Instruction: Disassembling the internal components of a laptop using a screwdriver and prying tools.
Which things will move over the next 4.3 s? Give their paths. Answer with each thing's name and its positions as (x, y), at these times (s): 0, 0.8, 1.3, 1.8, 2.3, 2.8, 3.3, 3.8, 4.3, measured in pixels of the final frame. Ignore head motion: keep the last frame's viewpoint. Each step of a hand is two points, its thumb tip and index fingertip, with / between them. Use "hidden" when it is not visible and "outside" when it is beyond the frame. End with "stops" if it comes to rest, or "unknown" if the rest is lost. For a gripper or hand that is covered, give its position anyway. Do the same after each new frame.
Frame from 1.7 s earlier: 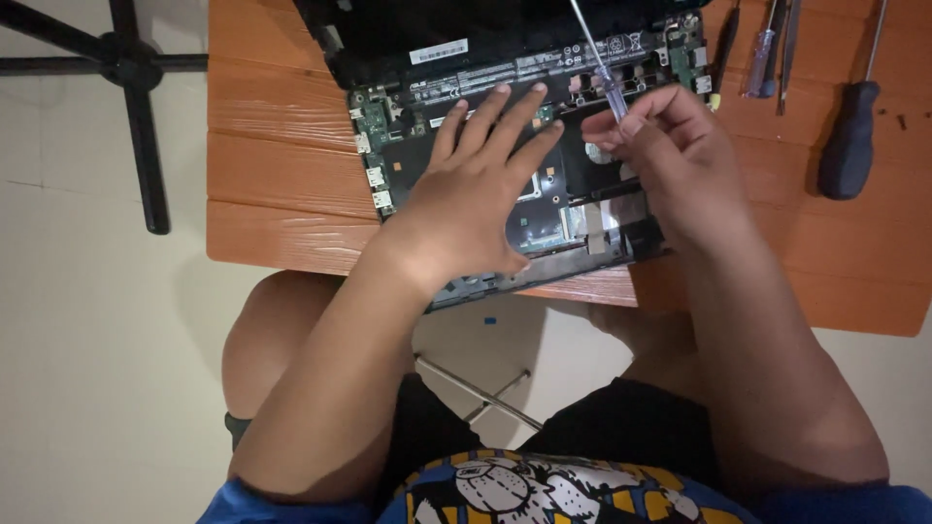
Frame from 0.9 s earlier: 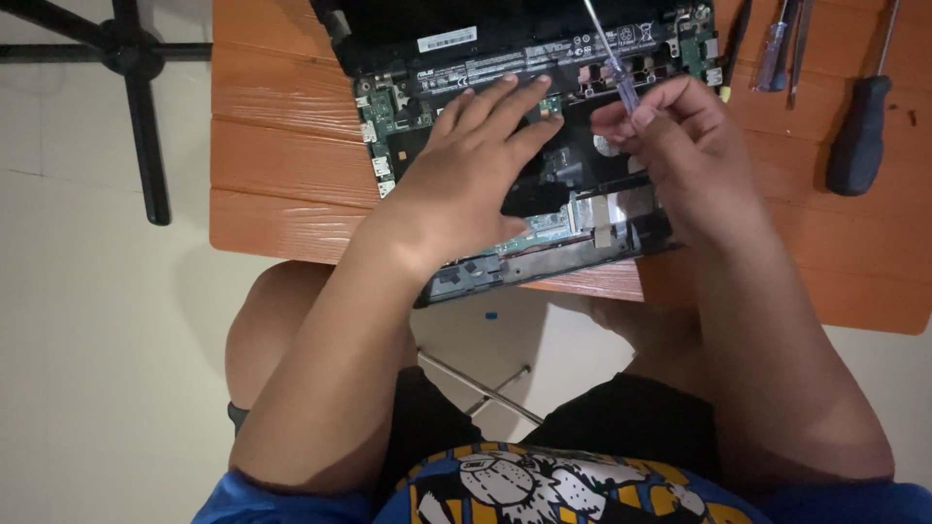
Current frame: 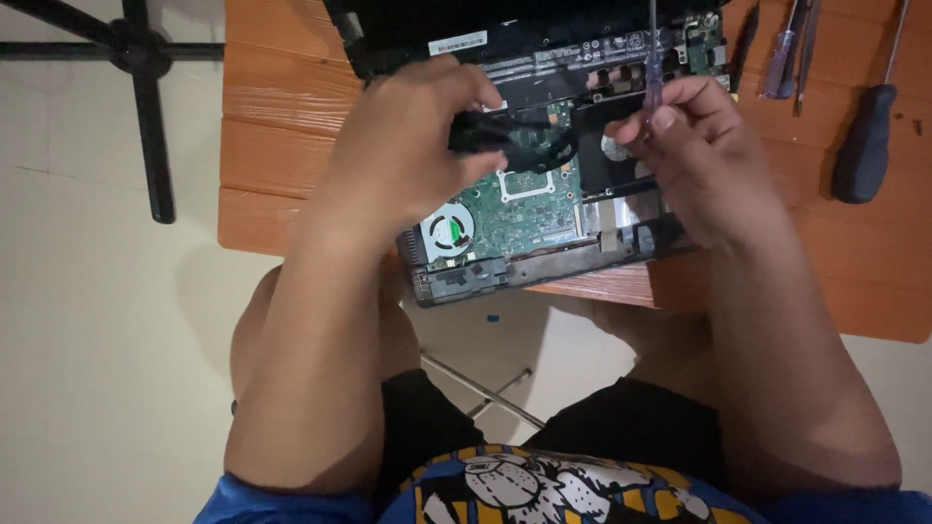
small screwdriver with clear purple handle: (654, 61) (662, 45) (657, 42) (624, 88) (612, 149) (593, 160) (582, 146) (593, 157) (595, 165)
black plastic insulating sheet: (517, 140) (521, 154) (524, 136) (525, 93) (518, 78) (514, 78) (530, 90) (531, 79) (519, 82)
left hand: (485, 170)/(488, 110) (448, 217)/(499, 151) (470, 170)/(479, 171) (453, 111)/(459, 112) (448, 103)/(449, 100) (450, 100)/(452, 104) (467, 121)/(466, 125) (461, 104)/(460, 104) (454, 101)/(459, 104)
right hand: (662, 120)/(663, 105) (673, 115)/(672, 102) (673, 110)/(671, 98) (668, 123)/(670, 106) (680, 121)/(675, 116) (652, 144)/(633, 135) (636, 149)/(614, 133) (637, 168)/(629, 144) (637, 154)/(637, 139)

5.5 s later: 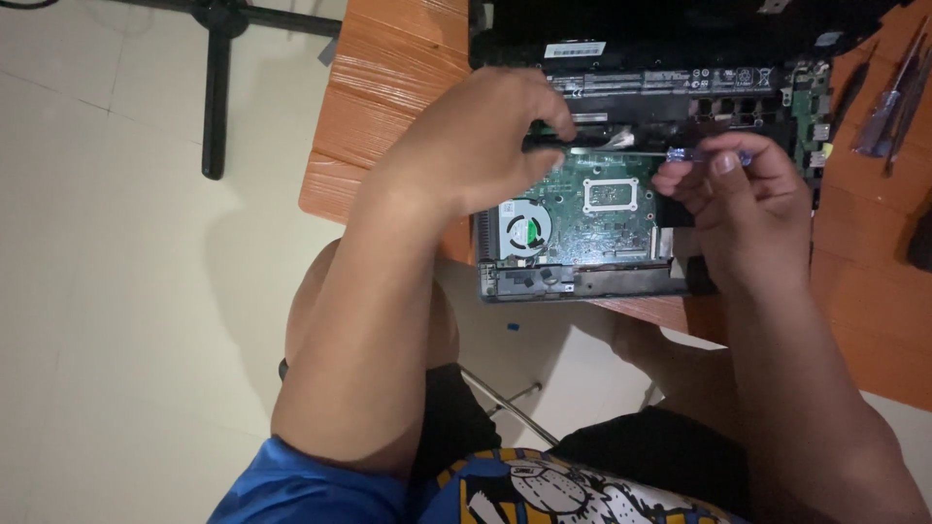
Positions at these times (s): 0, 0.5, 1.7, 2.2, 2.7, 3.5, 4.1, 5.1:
small screwdriver with clear purple handle: (670, 154) (662, 168) (650, 177) (650, 177) (656, 167) (654, 168) (654, 168) (678, 157)
black plastic insulating sheet: (600, 137) (619, 98) (639, 71) (640, 72) (641, 74) (649, 75) (647, 77) (637, 79)
left hand: (542, 158)/(560, 131) (543, 109)/(559, 92) (541, 99)/(546, 89) (539, 102)/(548, 87) (542, 101)/(552, 86) (542, 105)/(548, 95) (542, 104)/(547, 92) (539, 103)/(546, 78)
right hand: (721, 161)/(713, 148) (701, 171)/(705, 160) (673, 199)/(674, 173) (680, 192)/(673, 169) (691, 183)/(681, 160) (686, 185)/(678, 162) (682, 186)/(676, 163) (721, 168)/(706, 149)

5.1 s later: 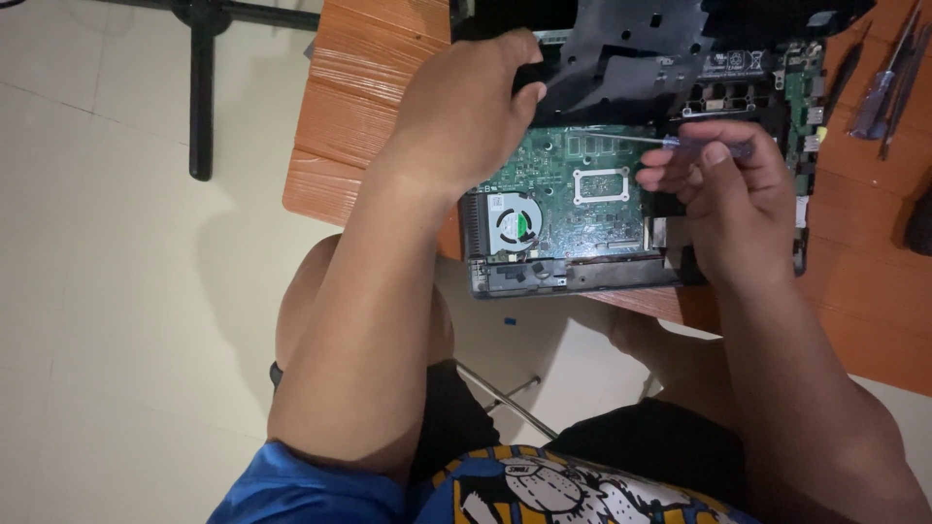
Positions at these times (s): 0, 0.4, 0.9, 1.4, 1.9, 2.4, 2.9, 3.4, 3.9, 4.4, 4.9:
small screwdriver with clear purple handle: (667, 141) (668, 140) (705, 127) (689, 128) (683, 131) (692, 128) (700, 130) (665, 141) (649, 158) (638, 167) (628, 178)
right hand: (711, 151)/(695, 132) (716, 147)/(698, 128) (757, 137)/(743, 119) (735, 145)/(725, 120) (734, 142)/(715, 126) (756, 136)/(726, 121) (765, 133)/(732, 124) (714, 150)/(697, 131) (697, 156)/(678, 146) (675, 170)/(661, 157) (639, 190)/(653, 171)

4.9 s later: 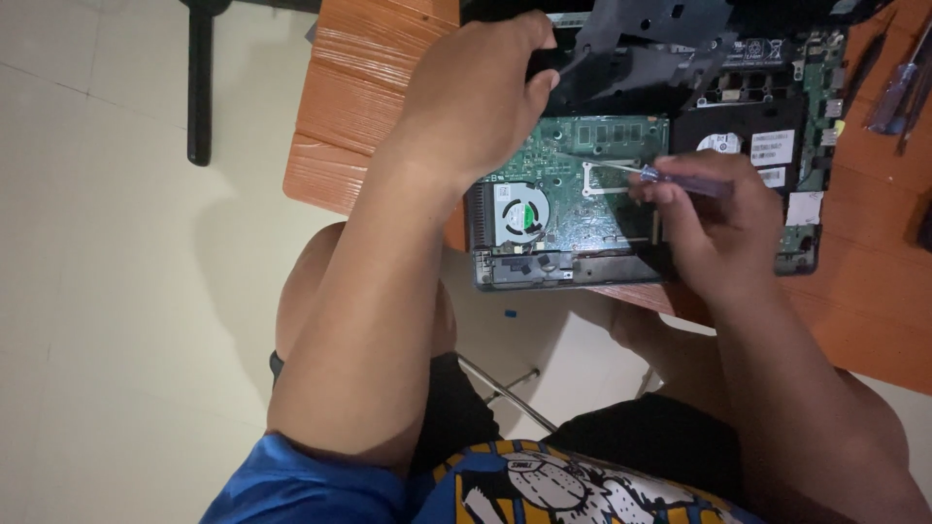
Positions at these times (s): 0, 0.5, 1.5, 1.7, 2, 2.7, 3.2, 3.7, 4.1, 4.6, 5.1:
small screwdriver with clear purple handle: (645, 172) (648, 169) (625, 186) (628, 181) (628, 187) (629, 175) (640, 176) (641, 176) (642, 176) (638, 179) (648, 180)
right hand: (657, 185)/(672, 165) (659, 181)/(674, 166) (636, 201)/(649, 184) (640, 192)/(659, 178) (640, 199)/(651, 181) (640, 190)/(652, 169) (657, 186)/(663, 167) (658, 189)/(664, 168) (655, 187)/(663, 167) (652, 188)/(660, 169) (665, 193)/(667, 174)

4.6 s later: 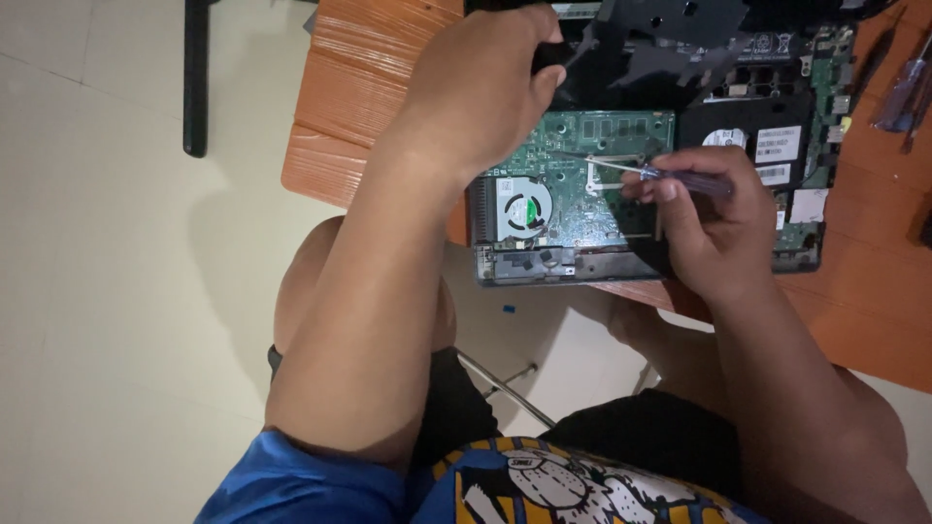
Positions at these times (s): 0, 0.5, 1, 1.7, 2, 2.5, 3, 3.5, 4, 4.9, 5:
small screwdriver with clear purple handle: (647, 172) (656, 173) (641, 182) (665, 166) (662, 169) (658, 179) stops
black plastic insulating sheet: (650, 47) (658, 54) (651, 50) (647, 57) (647, 57) (646, 59) (646, 57) (646, 58) (650, 60) (641, 72) (637, 75)
left hand: (544, 72)/(547, 39) (546, 81)/(548, 52) (548, 79)/(545, 50) (544, 83)/(546, 51) (544, 83)/(544, 51) (547, 82)/(544, 54) (547, 83)/(545, 56) (546, 83)/(543, 56) (547, 83)/(545, 58) (540, 69)/(543, 51) (539, 69)/(542, 50)
right hand: (661, 182)/(670, 162) (674, 186)/(676, 167) (664, 201)/(661, 177) (665, 183)/(684, 158) (666, 185)/(683, 163) (670, 192)/(672, 172) (667, 196)/(669, 175) (664, 195)/(666, 176) (676, 188)/(666, 173) stops

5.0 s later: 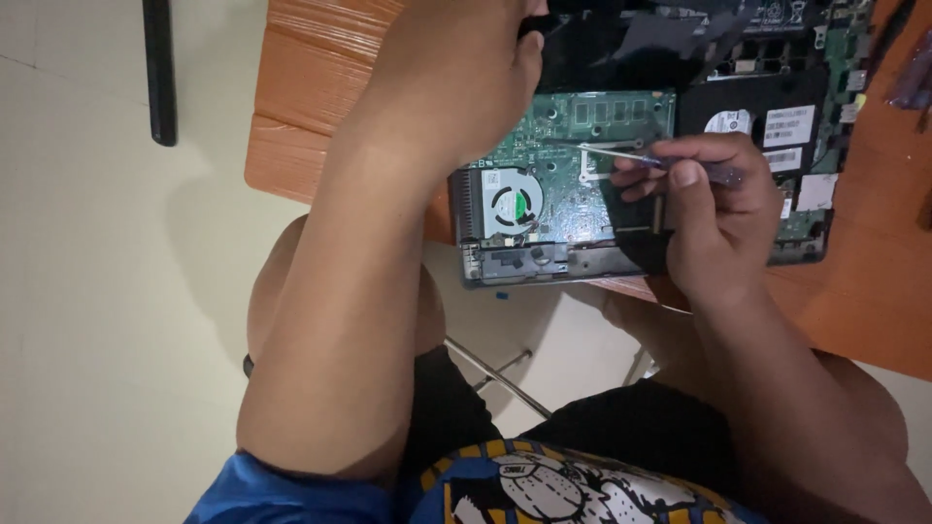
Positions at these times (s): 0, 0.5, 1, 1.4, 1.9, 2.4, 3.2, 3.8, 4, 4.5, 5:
small screwdriver with clear purple handle: (651, 160) (650, 169) (645, 164) (647, 163) (653, 160) (652, 162) (632, 168) (627, 169) (624, 170) (613, 182) (623, 177)
left hand: (525, 35)/(529, 13) (524, 35)/(525, 26) (528, 33)/(525, 28) (530, 33)/(527, 27) (526, 33)/(527, 29) (527, 32)/(527, 33) (532, 35)/(532, 11) (527, 36)/(528, 19) (528, 35)/(529, 17) (530, 32)/(518, 30) (523, 39)/(521, 25)
right hand: (680, 165)/(670, 150) (667, 176)/(670, 158) (662, 176)/(663, 156) (663, 174)/(665, 155) (676, 170)/(673, 152) (673, 171)/(671, 155) (652, 182)/(651, 161) (643, 183)/(643, 163) (641, 183)/(640, 163) (631, 199)/(628, 173) (642, 193)/(638, 170)

